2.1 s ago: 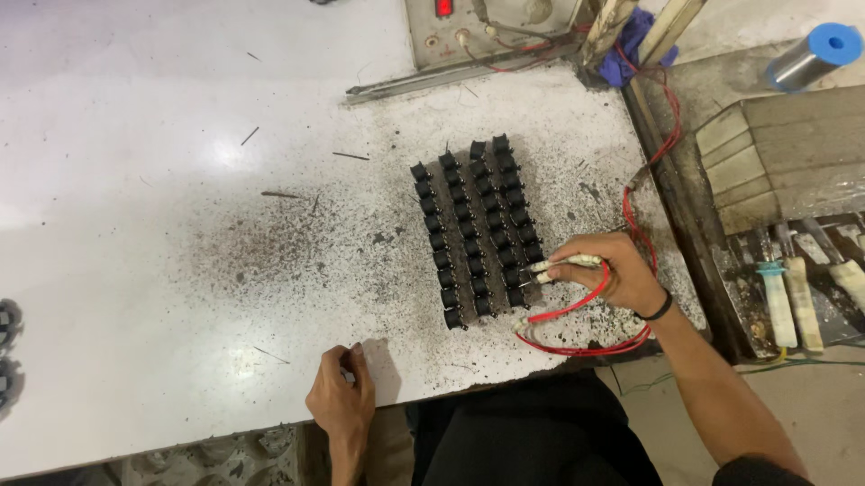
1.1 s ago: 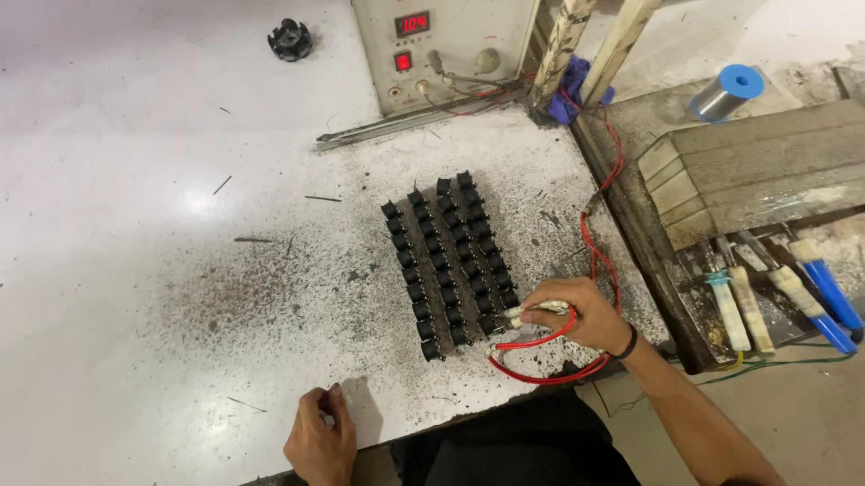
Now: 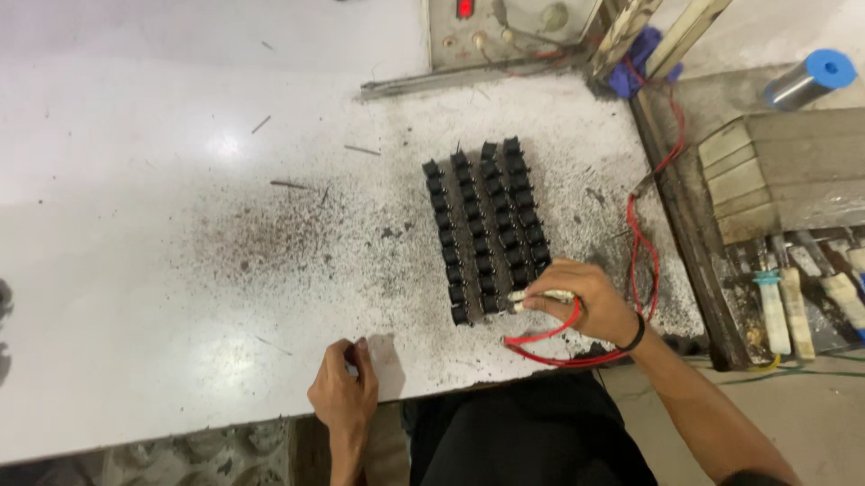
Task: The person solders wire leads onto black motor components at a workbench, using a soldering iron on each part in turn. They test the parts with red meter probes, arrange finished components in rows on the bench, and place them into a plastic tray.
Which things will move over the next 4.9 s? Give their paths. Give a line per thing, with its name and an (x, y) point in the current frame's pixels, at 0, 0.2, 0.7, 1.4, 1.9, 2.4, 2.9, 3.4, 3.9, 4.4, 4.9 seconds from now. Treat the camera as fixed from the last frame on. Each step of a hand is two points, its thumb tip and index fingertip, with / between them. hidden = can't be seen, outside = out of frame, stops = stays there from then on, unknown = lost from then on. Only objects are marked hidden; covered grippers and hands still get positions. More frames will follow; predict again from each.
test probes with red leads: (543, 297) (530, 299) (543, 280) (538, 254) (535, 230) (528, 206) (524, 191) (517, 173) (515, 166) (509, 156) (482, 161)
right hand: (527, 307)/(529, 296) (516, 311)/(515, 301) (529, 289)/(528, 276) (524, 268)/(524, 256) (524, 243)/(524, 229) (515, 221)/(515, 207) (512, 206)/(512, 191) (505, 186)/(507, 171) (503, 179)/(504, 163) (494, 168)/(498, 154) (468, 171)/(469, 157)

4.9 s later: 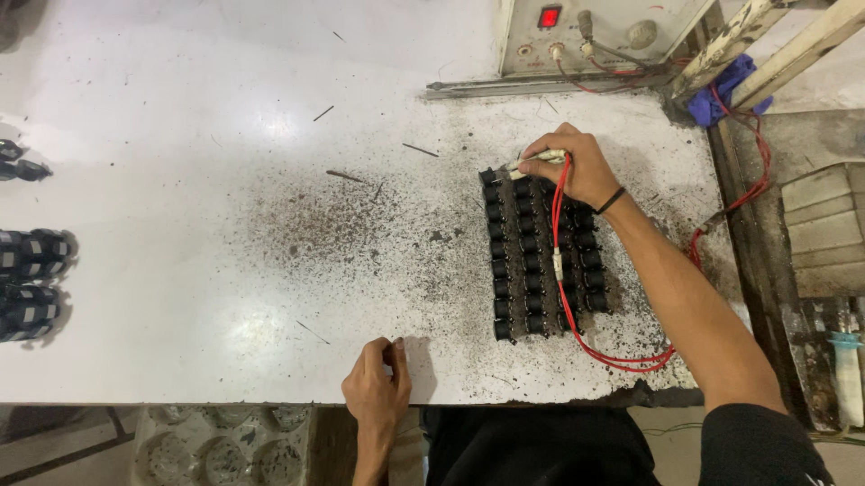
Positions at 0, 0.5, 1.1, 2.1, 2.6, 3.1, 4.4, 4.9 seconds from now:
test probes with red leads: (538, 161) (543, 182) (544, 203) (551, 240) (556, 262) (555, 285) (552, 327) (645, 267)
left hand: (399, 340)/(389, 345) (400, 338)/(391, 346) (398, 336)/(389, 343) (398, 335)/(389, 342) (398, 335)/(389, 343) (396, 334)/(388, 341) (393, 333)/(384, 340) (378, 330)/(374, 329)
right hand: (522, 169)/(524, 155) (525, 191)/(529, 179) (527, 210)/(529, 197) (536, 249)/(539, 236) (540, 271)/(542, 257) (537, 294)/(542, 281) (536, 335)/(538, 327) (623, 273)/(635, 260)

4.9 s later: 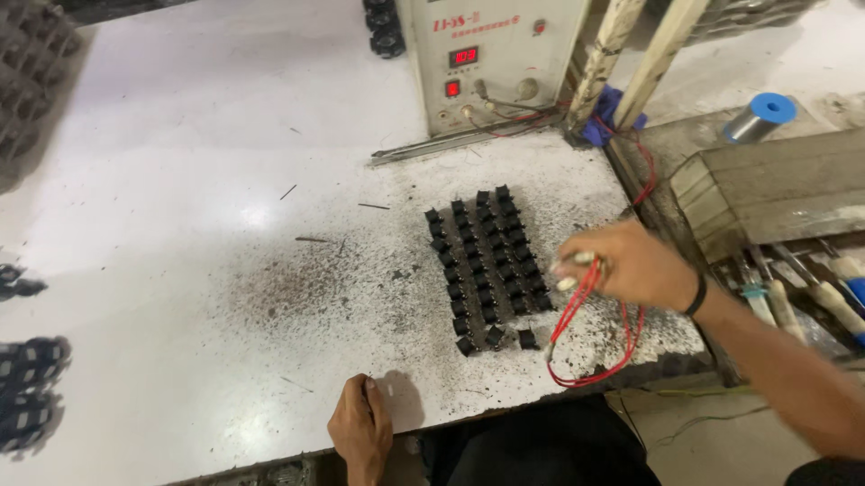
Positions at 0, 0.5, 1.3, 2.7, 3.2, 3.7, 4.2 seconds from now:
test probes with red leads: (574, 267) outside (671, 79) hidden hidden hidden hidden
clear plastic tray: hidden hidden hidden outside outside outside (204, 395)
handful of black coil segments: hidden hidden (432, 218) (429, 238) (416, 247) (412, 239) (335, 246)
left hand: (370, 379)/(367, 380) (359, 377)/(358, 374) (340, 377)/(333, 361) (283, 466)/(255, 477) (265, 465)/(262, 466) outside (398, 293)/(386, 274)
right hand: (564, 278)/(572, 265) outside (380, 311)/(381, 311) (454, 250)/(432, 257) (434, 250)/(414, 256) (442, 247)/(422, 250) (378, 233)/(353, 226)

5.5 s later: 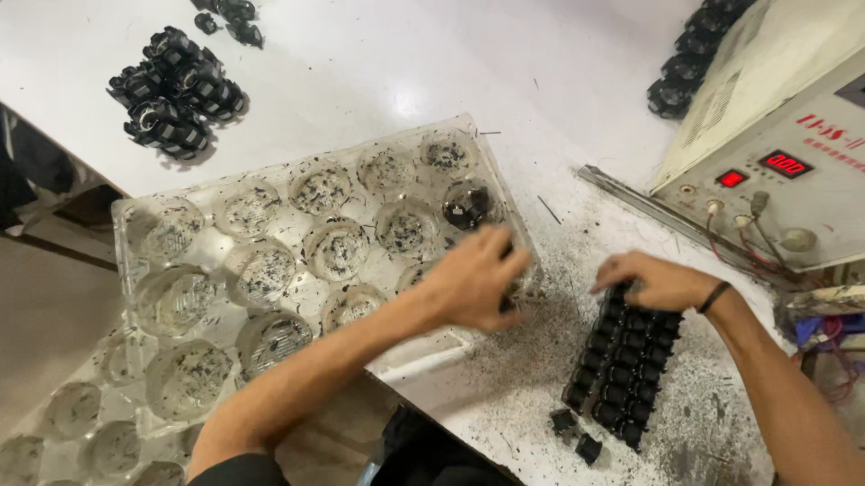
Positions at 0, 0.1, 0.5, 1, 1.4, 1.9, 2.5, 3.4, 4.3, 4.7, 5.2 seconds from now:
clear plastic tray: (318, 263) (318, 263) (319, 255) (357, 261) (382, 268) (382, 270) (390, 261) (395, 260) (409, 238) (426, 231) (421, 227)
handful of black coil segments: (511, 277) (548, 133) stops
handful of black coil segments: hidden (482, 196) (461, 159) (471, 148) (488, 146) (490, 147) (445, 84) stops
handful of black coil segments: (619, 290) (622, 302) (509, 274) (525, 185) stops
handful of black coil segments: hidden hidden hidden (596, 348) (515, 227) (471, 155) stops
handful of black coil segments: hidden hidden hidden hidden hidden (642, 332) (437, 172) (413, 124) stops
handful of black coil segments: hidden hidden hidden hidden hidden hidden (591, 404) (363, 208) (377, 171) (389, 164) (390, 167)
handful of black coil segments: hidden hidden hidden hidden hidden hidden hidden (547, 322) (505, 237) stops
handful of black coil segments: hidden hidden hidden hidden hidden hidden (671, 319) (671, 319) (692, 332) (477, 213) (436, 206)
left hand: (524, 311)/(517, 257) (508, 218)/(485, 171) (490, 176)/(458, 131) (501, 157)/(464, 120) (517, 148)/(481, 117) (514, 140)/(487, 110) (575, 444)/(607, 398) (400, 218)/(374, 200) (423, 186)/(396, 170) (432, 167)/(410, 164) (437, 182)/(404, 158)
right hand: (621, 298)/(580, 291) (629, 321)/(593, 307) (527, 302)/(510, 287) (603, 369)/(575, 363) (530, 259)/(512, 247) (648, 346)/(620, 329) (445, 174)/(431, 161) (557, 336)/(527, 330) (675, 342)/(667, 326) (462, 228)/(466, 216) (596, 417)/(583, 357)

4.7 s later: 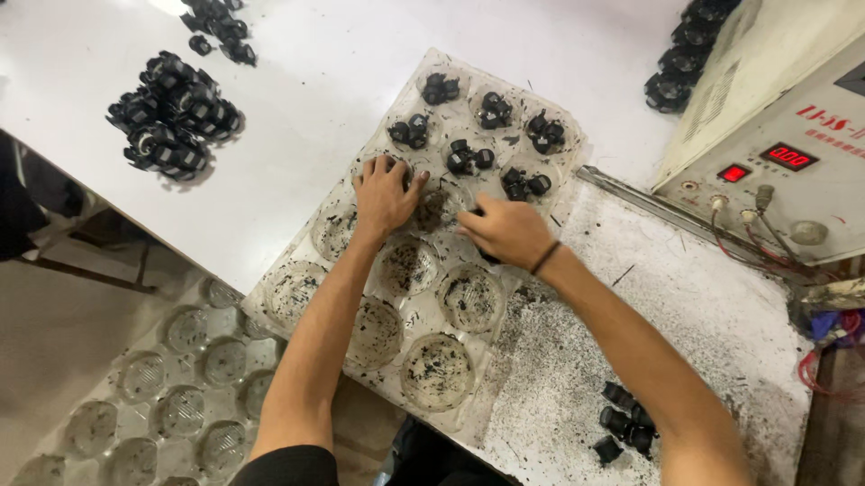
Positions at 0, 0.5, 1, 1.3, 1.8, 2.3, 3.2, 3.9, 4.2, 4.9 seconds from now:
clear plastic tray: (426, 236) (422, 232) (428, 232) (428, 232) (428, 232) (428, 232) (428, 232) (434, 226) (473, 127) outside
handful of black coil segments: (476, 216) (435, 211) stops
handful of black coil segments: (615, 432) (615, 432) (633, 434) (646, 423) (493, 292) (409, 266) stops
handful of black coil segments: (629, 401) (637, 399) (659, 384) (678, 400) (690, 368) (462, 284) (550, 31) stops
left hand: (429, 172)/(408, 169) (436, 187)/(402, 164) outside/(644, 432) (637, 456)/(645, 421) (502, 304)/(499, 279) (402, 225)/(400, 221) (356, 229)/(360, 220) (389, 362)/(396, 304) (456, 241)/(448, 196) (482, 137)/(448, 89)
right hand: (461, 231)/(465, 219) (604, 416)/(589, 356) (638, 411)/(638, 363) (661, 425)/(662, 377) (666, 378)/(683, 359) (485, 312)/(480, 293) (434, 245)/(434, 237) (551, 248)/(570, 217) (556, 249)/(574, 221) (553, 249)/(567, 224)

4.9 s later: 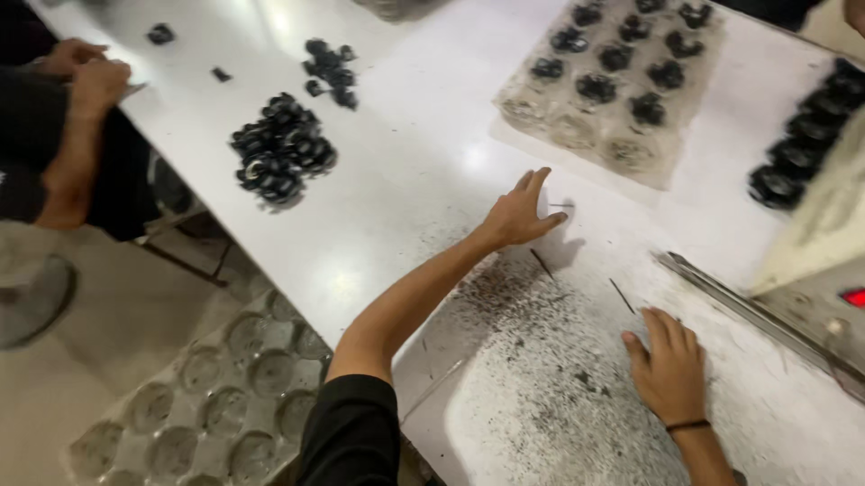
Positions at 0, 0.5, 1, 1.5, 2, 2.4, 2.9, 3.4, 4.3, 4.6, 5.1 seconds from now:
cluster of black stator rings: (281, 149) (292, 150) (300, 162) (394, 209) (557, 301) (572, 281) stops
black stator ring: hidden hidden hidden hidden (638, 316) (750, 428) (733, 456) outside (729, 461) (739, 466) (752, 474)
black stator ring: hidden hidden hidden hidden hidden (675, 383) (669, 390) (766, 467) (795, 433) stops
black stator ring: hidden hidden hidden hidden hidden hidden hidden (651, 379) (659, 380) outside outside
left hand: (563, 205)/(535, 154) (305, 114)/(265, 94) (333, 126)/(305, 110) (430, 200)/(414, 173) (605, 333)/(625, 298) (649, 400)/(674, 359) (647, 417)/(655, 390) (725, 484)/(759, 464) (647, 401)/(664, 354) outside (717, 485)/(743, 468)
right hand: (624, 334)/(644, 309) (615, 344)/(639, 320) (615, 354)/(642, 331) (607, 340)/(629, 315) (601, 338)/(622, 299) (699, 415)/(736, 435) outside/(730, 475) outside outside/(732, 478) outside/(738, 483) outside

